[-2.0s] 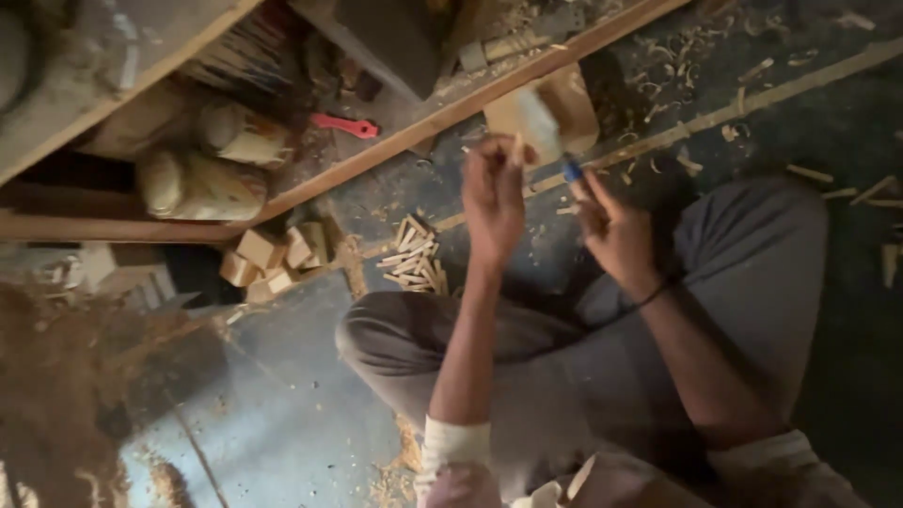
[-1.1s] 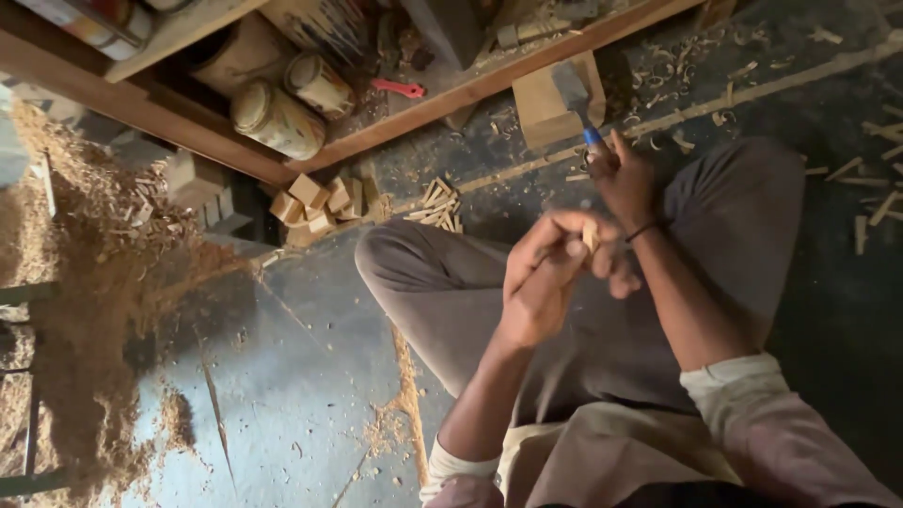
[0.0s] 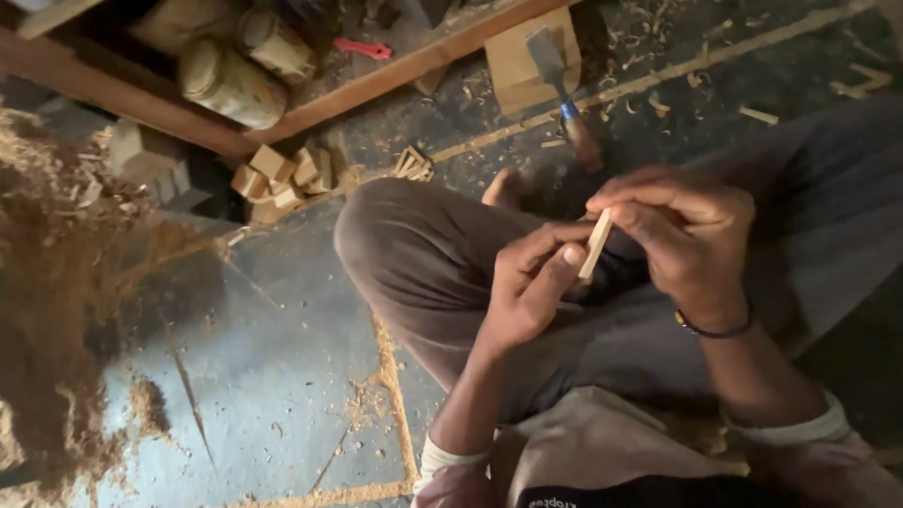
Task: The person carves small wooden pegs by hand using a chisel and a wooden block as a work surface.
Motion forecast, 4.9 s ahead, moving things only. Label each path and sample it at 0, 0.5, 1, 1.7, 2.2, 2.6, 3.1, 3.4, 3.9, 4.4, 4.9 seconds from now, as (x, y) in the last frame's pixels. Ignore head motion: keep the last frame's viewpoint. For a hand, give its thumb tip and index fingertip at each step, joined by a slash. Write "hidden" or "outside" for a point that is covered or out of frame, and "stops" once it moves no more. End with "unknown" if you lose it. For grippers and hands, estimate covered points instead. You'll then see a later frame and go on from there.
chisel with blue collar: (569, 110) (569, 110) (569, 110) (569, 110) (583, 120) (583, 132) (586, 130) (586, 131) (599, 119) (580, 127) (575, 114)
small wooden peg: (595, 244) (600, 176) (605, 161) (552, 123) (517, 28) hidden hidden hidden hidden (543, 26) (549, 35)
left hand: (573, 251)/(594, 235) (596, 194)/(599, 181) (581, 172)/(598, 147) (544, 134)/(544, 133) (513, 39)/(517, 32) (518, 35)/(511, 37) (533, 46)/(512, 50) (516, 47)/(508, 54) (528, 29)/(520, 39) (545, 21)/(533, 23) (543, 61)/(504, 48)
right hand: (617, 198)/(609, 198) (650, 145)/(653, 124) (609, 150)/(615, 129) (565, 161)/(564, 126) (588, 168)/(609, 125) (591, 181)/(602, 168) (593, 178)/(595, 174) (592, 178)/(594, 174) (604, 155)/(622, 116) (584, 166)/(598, 131) (578, 153)/(592, 120)

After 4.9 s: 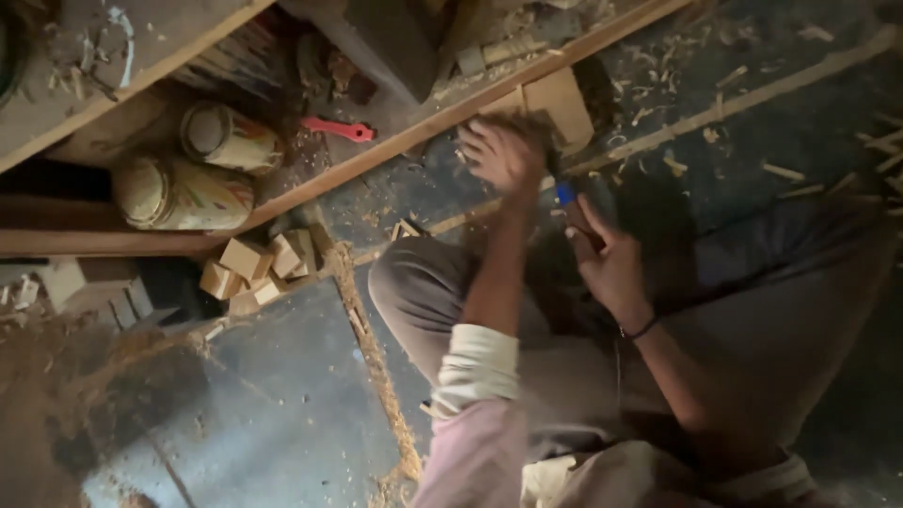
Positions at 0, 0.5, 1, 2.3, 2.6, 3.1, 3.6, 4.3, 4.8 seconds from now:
chisel with blue collar: (564, 192) (564, 187) (559, 184) (583, 204) (561, 209) (548, 195) (549, 190) (551, 213) (617, 188)
small wooden peg: (522, 99) (521, 115) (514, 111) (505, 107) (508, 108) (513, 115) (523, 125) (546, 148) (696, 270)
left hand: (519, 123)/(477, 116) (523, 131)/(470, 127) (510, 126)/(468, 125) (505, 122)/(492, 132) (508, 110)/(494, 106) (493, 131)/(460, 138) (499, 125)/(470, 137) (537, 170)/(533, 169) (692, 266)/(693, 252)
right hand: (573, 233)/(583, 198) (574, 225)/(577, 192) (570, 212)/(574, 183) (592, 242)/(601, 208) (572, 245)/(579, 209) (555, 230)/(558, 191) (561, 230)/(563, 192) (568, 251)/(569, 225) (615, 233)/(627, 195)

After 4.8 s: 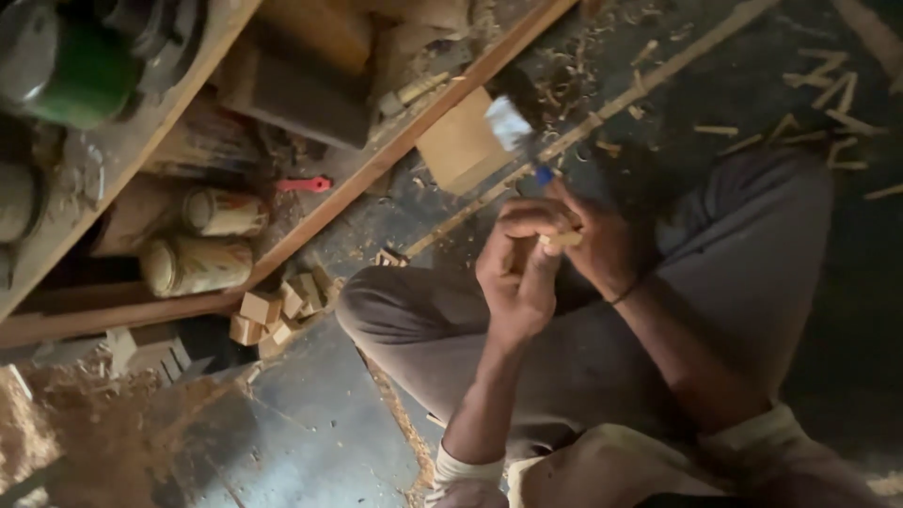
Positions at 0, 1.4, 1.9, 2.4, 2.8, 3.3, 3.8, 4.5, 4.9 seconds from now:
chisel with blue collar: (543, 174) (487, 186) (503, 186) (522, 187) (539, 188) (554, 194) (555, 203) (536, 207) (539, 198)
small wooden peg: hidden hidden hidden (326, 274) (400, 198) (481, 114) (481, 110) (491, 123) (498, 126)
left hand: (556, 239)/(558, 226) (385, 363)/(377, 356) (425, 330)/(418, 328) (328, 281)/(325, 277) (475, 128)/(471, 123) (480, 126)/(476, 123) (482, 109)/(480, 121) (490, 138)/(447, 151) (489, 136)/(461, 153)
right hand: (550, 216)/(552, 179) (514, 208)/(515, 196) unknown

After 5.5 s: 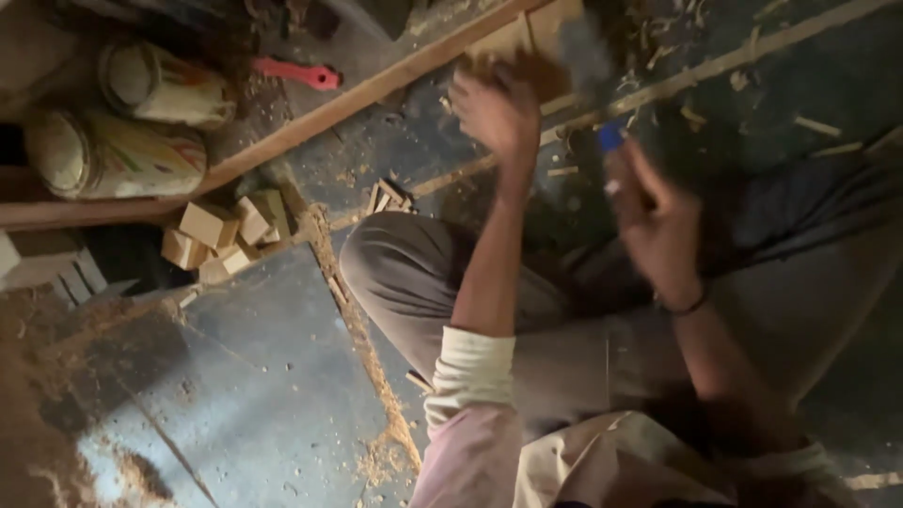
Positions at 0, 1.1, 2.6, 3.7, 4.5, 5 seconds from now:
chisel with blue collar: (610, 137) (574, 103) (577, 145) (562, 144) (624, 123) (572, 137)
small wooden peg: (526, 34) hidden (525, 23) hidden (505, 8) (509, 10)
left hand: (498, 63)/(462, 63) (523, 42)/(483, 49) (516, 35)/(450, 21) (516, 78)/(459, 80) (505, 21)/(492, 22) (516, 14)/(492, 10)
right hand: (613, 176)/(628, 135) (584, 142)/(595, 101) (584, 188)/(593, 147) (575, 169)/(582, 127) (629, 169)/(643, 130) (583, 175)/(592, 138)

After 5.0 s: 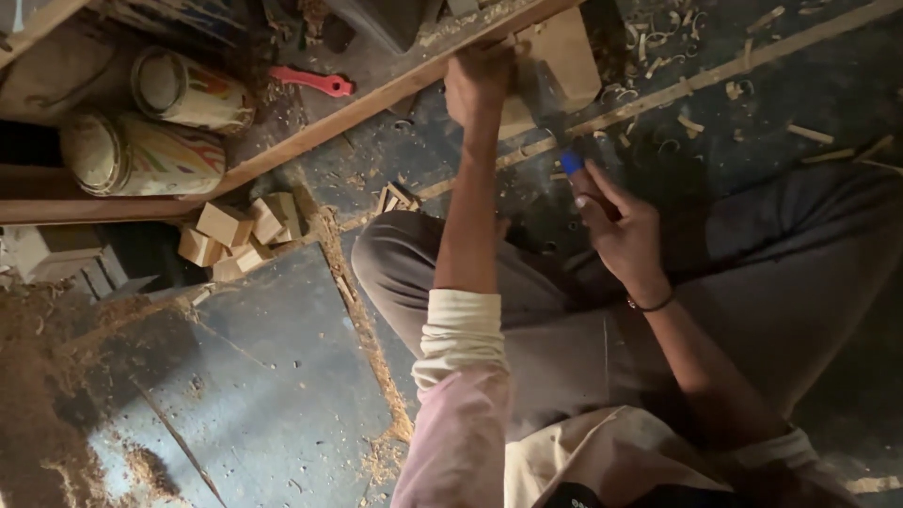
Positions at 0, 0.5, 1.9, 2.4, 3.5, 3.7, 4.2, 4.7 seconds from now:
chisel with blue collar: (570, 162) (561, 156) (569, 159) (573, 126) (607, 121) (618, 134) (605, 132) (620, 130)
small wooden peg: (511, 41) hidden (511, 38) (521, 50) (808, 180) outside hidden hidden
left hand: (517, 45)/(495, 41) (537, 95)/(480, 98) (512, 41)/(498, 49) (507, 56)/(480, 53) (787, 195)/(794, 179) (891, 177)/outside (343, 289)/(326, 272) (399, 307)/(391, 298)
right hand: (580, 199)/(589, 163) (573, 192)/(577, 153) (579, 199)/(588, 160) (581, 162)/(594, 126) (651, 177)/(657, 164) (612, 181)/(640, 135) (613, 169)/(622, 138) (621, 170)/(633, 134)

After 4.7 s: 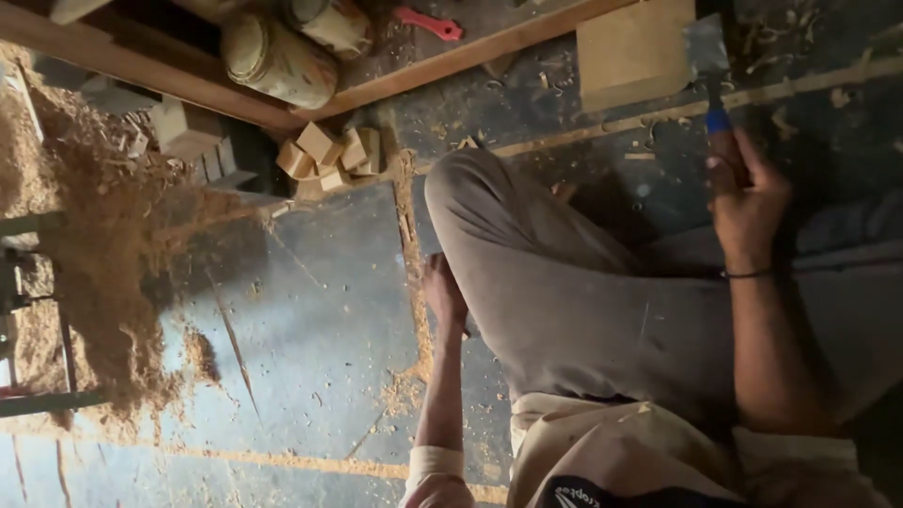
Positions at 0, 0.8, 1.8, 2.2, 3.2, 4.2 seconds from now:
chisel with blue collar: (717, 121) (729, 110) (724, 110) (727, 110) (705, 100) (717, 121)
small wooden peg: hidden (583, 77) (636, 22) (631, 20) (762, 84) (621, 37)
left hand: (458, 266)/(452, 256) (565, 100)/(565, 96) (609, 43)/(596, 27) (608, 38)/(611, 32) (752, 99)/(776, 73) (622, 45)/(606, 56)
right hand: (710, 159)/(729, 129) (730, 142)/(744, 120) (718, 149)/(744, 121) (721, 152)/(743, 123) (698, 152)/(732, 114) (715, 162)/(737, 133)

